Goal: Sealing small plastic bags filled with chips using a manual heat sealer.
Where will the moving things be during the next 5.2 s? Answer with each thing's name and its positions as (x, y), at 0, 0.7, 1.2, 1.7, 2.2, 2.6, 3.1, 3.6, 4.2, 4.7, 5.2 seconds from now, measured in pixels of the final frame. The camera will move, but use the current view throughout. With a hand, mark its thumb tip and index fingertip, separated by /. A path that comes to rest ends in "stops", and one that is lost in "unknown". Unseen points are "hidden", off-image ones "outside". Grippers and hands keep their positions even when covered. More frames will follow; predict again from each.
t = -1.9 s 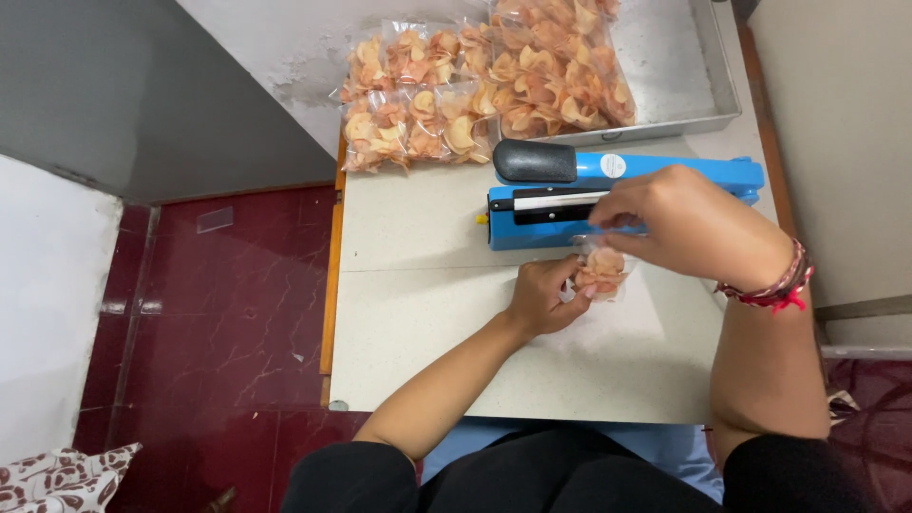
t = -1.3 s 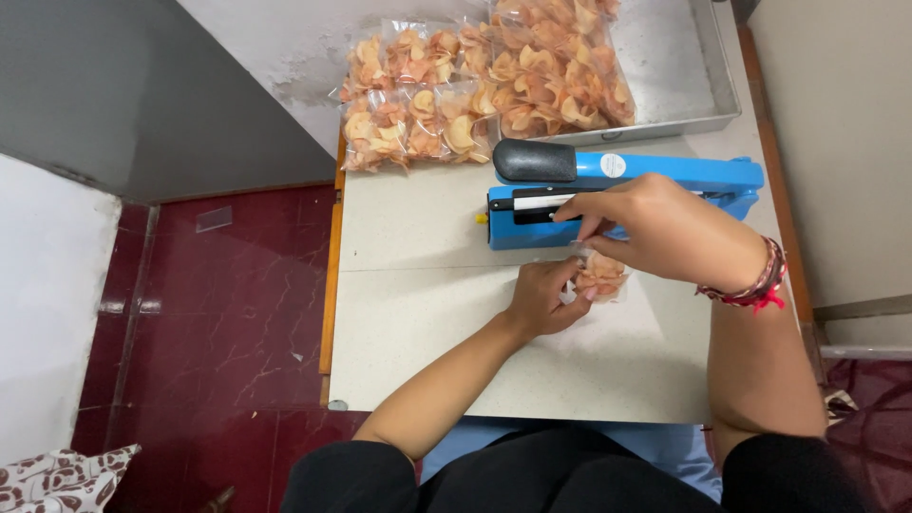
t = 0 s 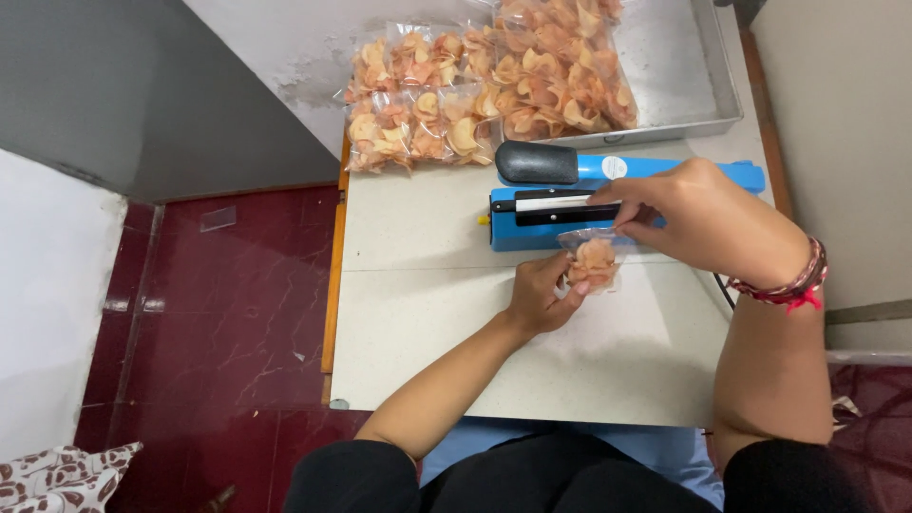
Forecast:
small clear bag of chips: (593, 262) (436, 195) (433, 41) (407, 47) (398, 51) (385, 58) (370, 66) stops
left hand: (587, 283)/(574, 279) (448, 207)/(439, 197) (449, 48)/(417, 28) (442, 46)/(419, 41) (432, 54)/(420, 36) (403, 42)/(384, 18) (349, 57)/(344, 79) (346, 65)/(356, 78) (350, 77)/(360, 75) (352, 67)/(356, 72) (345, 58)/(350, 67)
right hand: (625, 226)/(600, 205) (673, 246)/(669, 188) (695, 249)/(697, 216) (703, 231)/(711, 208) (705, 218)/(700, 164) (698, 209)/(690, 158) (695, 198)/(692, 161) (695, 198)/(689, 155) (693, 199)/(689, 152) (697, 188)/(691, 146) (697, 186)/(692, 144)

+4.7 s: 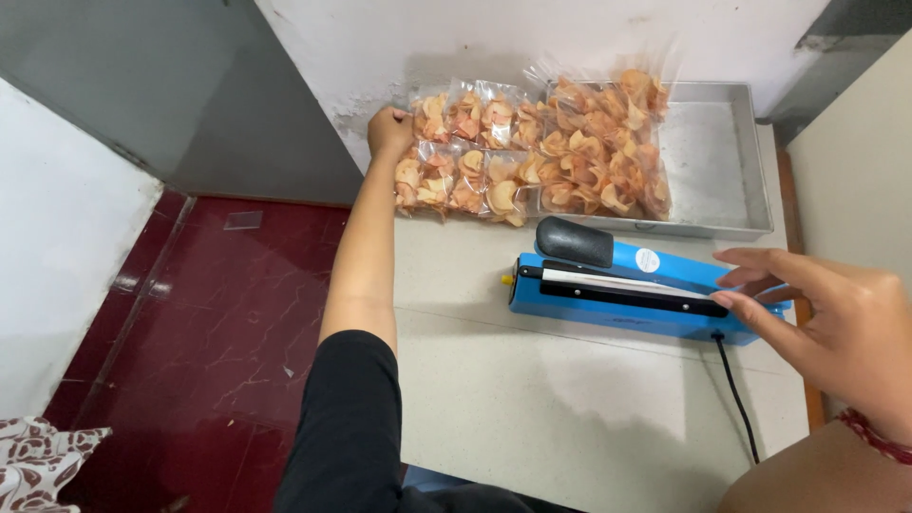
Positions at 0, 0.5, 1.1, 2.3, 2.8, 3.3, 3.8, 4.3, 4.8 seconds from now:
small clear bag of chips: (644, 91) (644, 91) (644, 91) (694, 90) (713, 322) (639, 360) (610, 366) (616, 356) (629, 346)
left hand: (407, 115)/(410, 119) (403, 106)/(406, 115) (425, 108)/(414, 122) (443, 263)/(432, 239) (616, 362)/(618, 321) (626, 346)/(638, 325) (595, 344)/(607, 337) (593, 325)/(604, 321) (619, 331)/(617, 330)
right hand: (721, 300)/(720, 260) (721, 298)/(721, 257) (717, 300)/(717, 261) (728, 79)/(725, 54) (766, 270)/(784, 259) (669, 335)/(698, 302) (638, 330)/(631, 335) (651, 323)/(643, 334) (660, 317)/(654, 332)

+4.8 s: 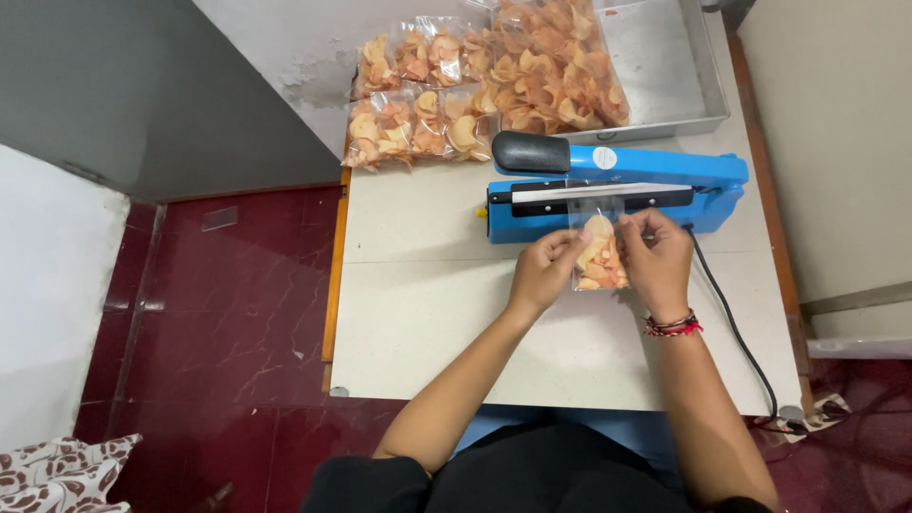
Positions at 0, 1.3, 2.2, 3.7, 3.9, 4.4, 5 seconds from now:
left hand: (588, 234)/(589, 237) (589, 241)/(585, 263) (590, 238)/(585, 247) (530, 223)/(525, 185) (537, 227)/(525, 186) stops
right hand: (627, 216)/(624, 232) (624, 110)/(623, 146) (614, 130)/(619, 145) (618, 138)/(641, 183) (615, 143)/(640, 182) (616, 139)/(631, 174) (614, 140)/(628, 174)

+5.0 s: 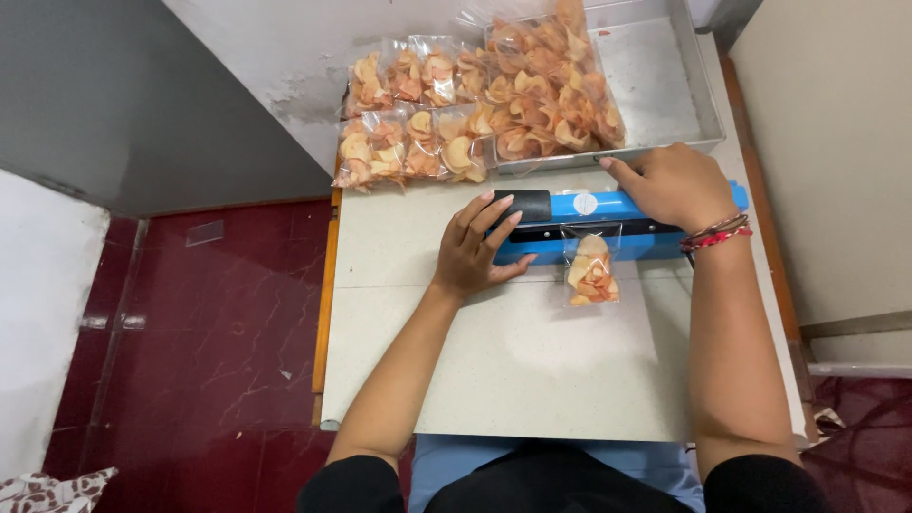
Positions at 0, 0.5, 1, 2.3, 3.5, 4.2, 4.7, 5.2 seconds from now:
right hand: (613, 164)/(627, 197) (612, 163)/(629, 196) (614, 164)/(629, 195) (605, 158)/(662, 200) (609, 163)/(628, 198) (611, 163)/(633, 199) (604, 157)/(661, 206) (604, 158)/(661, 206)

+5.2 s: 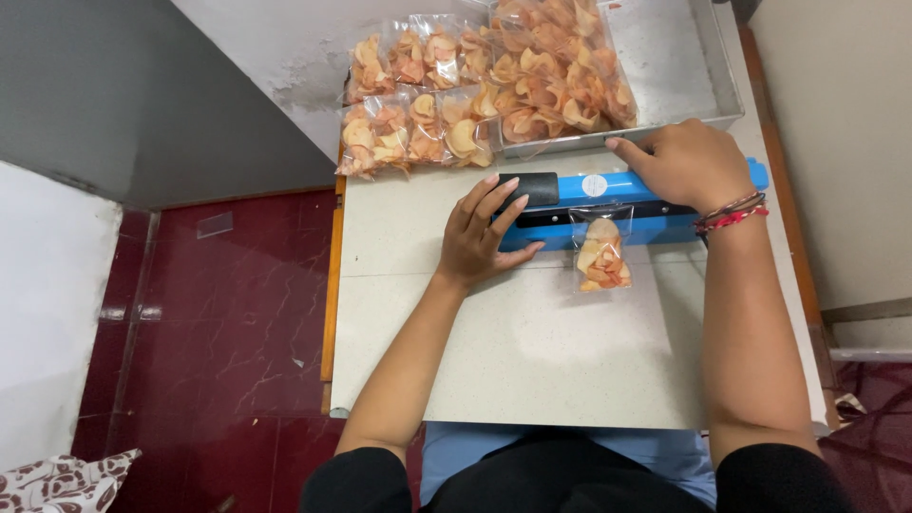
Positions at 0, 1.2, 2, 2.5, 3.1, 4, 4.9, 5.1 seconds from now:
left hand: (545, 237)/(523, 201) (545, 235)/(521, 201) (546, 236)/(522, 201) (545, 236)/(522, 200) (548, 241)/(523, 201) (594, 269)/(589, 265) stops
right hand: (612, 137)/(673, 186) (612, 139)/(675, 185) (612, 139)/(675, 185) (612, 139)/(674, 187) (608, 144)/(660, 191) (629, 124)/(635, 162) (627, 132)/(620, 168) (634, 131)/(622, 169)

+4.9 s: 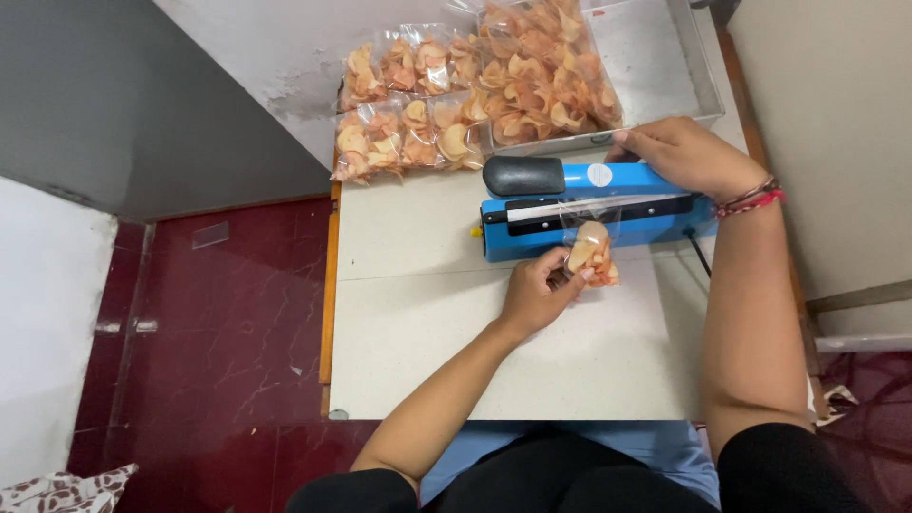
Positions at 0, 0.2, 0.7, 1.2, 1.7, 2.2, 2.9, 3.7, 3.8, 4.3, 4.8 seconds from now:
small clear bag of chips: (591, 249) (589, 250) (597, 256) (605, 270) (600, 276) (598, 276) (598, 275) (598, 263) stops
left hand: (590, 273)/(586, 266) (589, 272)/(579, 267) (591, 277)/(583, 269) (595, 293)/(588, 275) (594, 296)/(585, 276) (594, 296)/(584, 280) (595, 296)/(583, 244) (588, 262)/(582, 242) (585, 256)/(581, 239) stops
right hand: (615, 131)/(610, 167) (622, 130)/(612, 168) (625, 131)/(610, 160) (630, 248)/(617, 226) (607, 245)/(598, 261) (620, 247)/(613, 242) (606, 253)/(601, 259) (628, 120)/(640, 121) (633, 106)/(674, 148) (597, 143)/(616, 181) (593, 145)/(665, 180)

